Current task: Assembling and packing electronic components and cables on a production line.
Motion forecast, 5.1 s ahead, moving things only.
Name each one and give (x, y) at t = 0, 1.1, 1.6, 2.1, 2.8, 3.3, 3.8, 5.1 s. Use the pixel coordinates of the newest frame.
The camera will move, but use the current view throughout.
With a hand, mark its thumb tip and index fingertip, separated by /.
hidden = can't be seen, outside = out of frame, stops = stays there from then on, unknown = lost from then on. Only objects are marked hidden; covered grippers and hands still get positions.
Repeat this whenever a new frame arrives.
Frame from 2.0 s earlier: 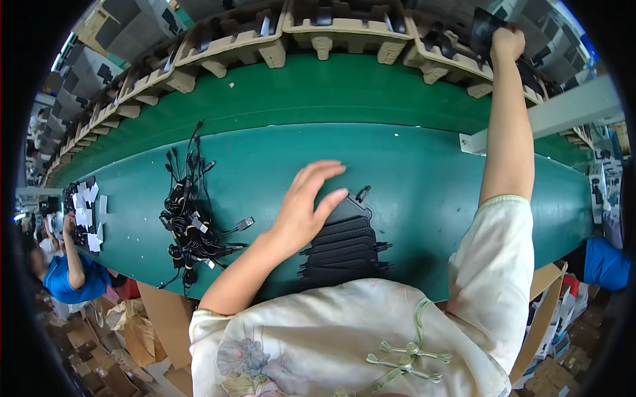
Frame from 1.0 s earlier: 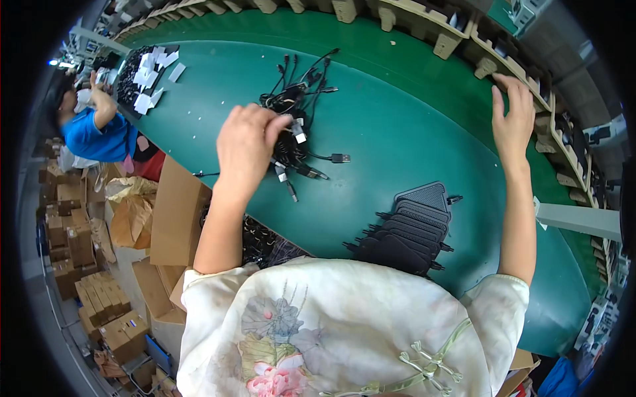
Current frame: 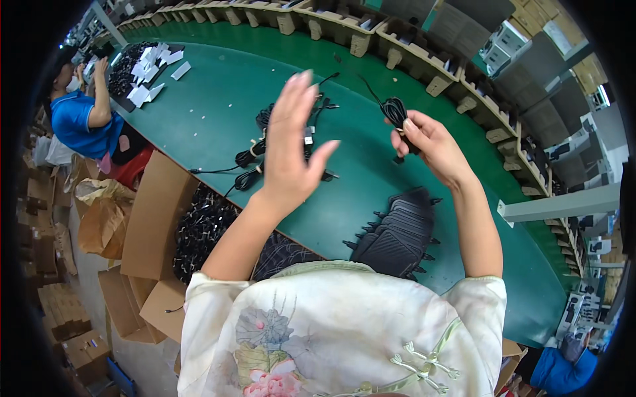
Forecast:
coiled black USB cable: (399, 121) (501, 155) (537, 143) hidden hidden hidden hidden hidden
black square pad: (411, 202) (411, 202) (411, 202) (411, 202) (421, 199) (383, 189) (431, 119) hidden
left hand: (328, 132)/(320, 98) (461, 175)/(455, 160) (428, 201)/(434, 179) (410, 190)/(418, 173) (418, 204)/(429, 190) (393, 184)/(390, 171) (405, 131)/(402, 122) (317, 145)/(314, 134)
right hand: (401, 125)/(389, 129) (512, 167)/(512, 156) (541, 139)/(543, 143) (535, 134)/(536, 138) (530, 146)/(530, 142) (532, 152)/(530, 150) (454, 127)/(439, 126) (519, 131)/(527, 131)

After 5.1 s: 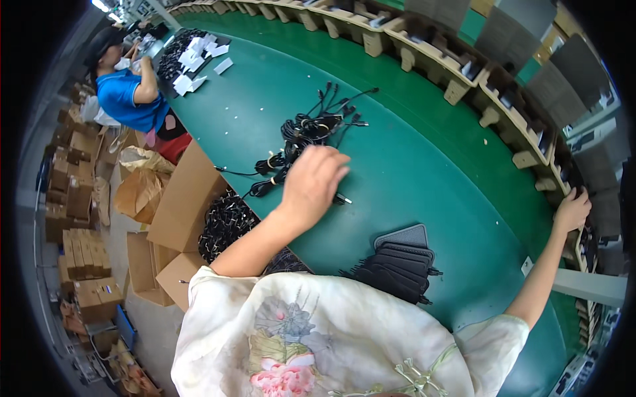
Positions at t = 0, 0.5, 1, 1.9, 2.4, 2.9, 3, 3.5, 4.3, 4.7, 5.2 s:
coiled black USB cable: hidden hidden (312, 120) (479, 113) (432, 212) (445, 218) (445, 207) (582, 162) hidden hidden hidden
left hand: (346, 173)/(344, 160) (317, 145)/(309, 139) (311, 154)/(309, 145) (416, 184)/(429, 177) (447, 198)/(452, 188) (433, 215)/(440, 200) (438, 209)/(445, 188) (418, 187)/(423, 157) (399, 176)/(400, 151) (350, 155)/(352, 133) (286, 81)/(283, 83)
right hand: (576, 187)/(584, 189) (453, 152)/(451, 143) (342, 119)/(324, 106) (482, 94)/(446, 88) (437, 221)/(445, 180) (441, 229)/(452, 200) (447, 221)/(454, 197) (582, 163)/(586, 167) (569, 166)/(570, 163) (569, 171)/(572, 170) (566, 171)/(567, 164)

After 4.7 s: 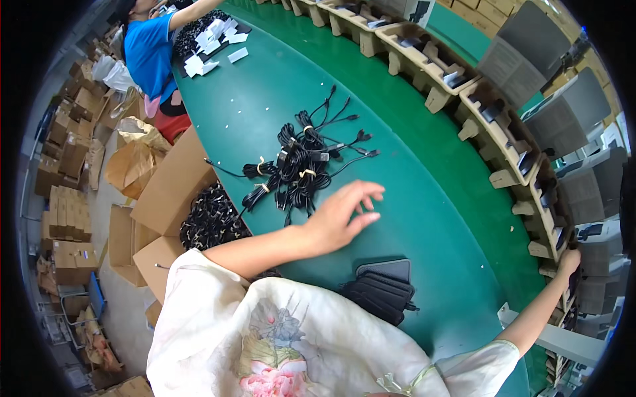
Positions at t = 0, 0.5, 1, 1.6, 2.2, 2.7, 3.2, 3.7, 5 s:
coiled black USB cable: (308, 129) (308, 129) (313, 115) (387, 132) (434, 254) (569, 212) hidden hidden hidden
black square pad: (386, 270) (386, 270) (386, 270) (386, 270) (386, 270) (386, 270) (386, 270) (374, 237) (569, 225)
left hand: (371, 214)/(379, 190) (312, 102)/(307, 102) (325, 128)/(303, 117) (386, 139)/(386, 122) (424, 248)/(440, 232) (396, 207)/(411, 177) (381, 199)/(393, 176) (367, 229)/(367, 221) (357, 196)/(364, 188)
right hand: (568, 245)/(571, 244) (566, 246)/(568, 239) (561, 227)/(567, 215) (439, 177)/(437, 159) (475, 240)/(484, 218) (562, 207)/(567, 207) (539, 169)/(545, 177) (541, 173)/(543, 179) (584, 224)/(586, 231)

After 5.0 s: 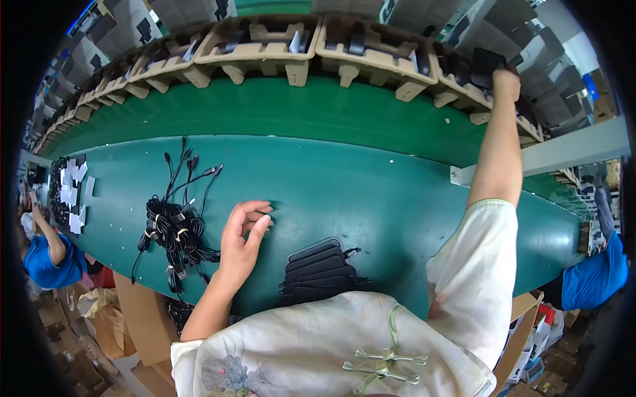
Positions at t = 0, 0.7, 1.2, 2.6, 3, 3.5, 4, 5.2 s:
black square pad: (315, 251) (310, 252) (291, 239) (252, 201) stops
black square pad: (318, 259) (318, 259) (330, 249) (424, 72) (449, 46) (441, 58) hidden hidden
coiled black USB cable: hidden hidden hidden hidden hidden (150, 226) (98, 218) (297, 216)
left hand: (267, 218)/(267, 204) (310, 268)/(297, 244) (271, 229)/(263, 224) (299, 215)/(293, 188) (139, 197)/(137, 190) (141, 206)/(135, 203) (110, 225)/(99, 220) (290, 201)/(301, 203)
right hand: (502, 58)/(509, 62) (375, 164)/(376, 154) (352, 258)/(351, 241) (440, 70)/(446, 78) (459, 41)/(464, 41) (458, 63)/(457, 54) (330, 103)/(321, 94) (312, 220)/(293, 192)

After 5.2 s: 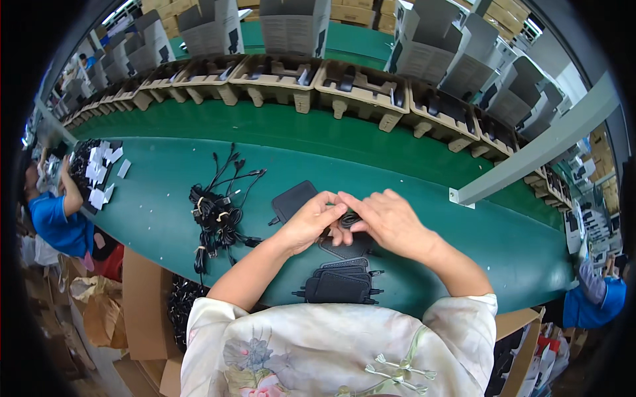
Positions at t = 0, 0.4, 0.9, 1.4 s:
coiled black USB cable: (349, 218) (438, 94) hidden hidden
left hand: (345, 205)/(350, 210) (309, 194)/(305, 182) (300, 196)/(295, 183) (335, 253)/(345, 219)
right hand: (360, 222)/(350, 197) (442, 89)/(446, 89) (424, 89)/(426, 93) (427, 99)/(430, 96)

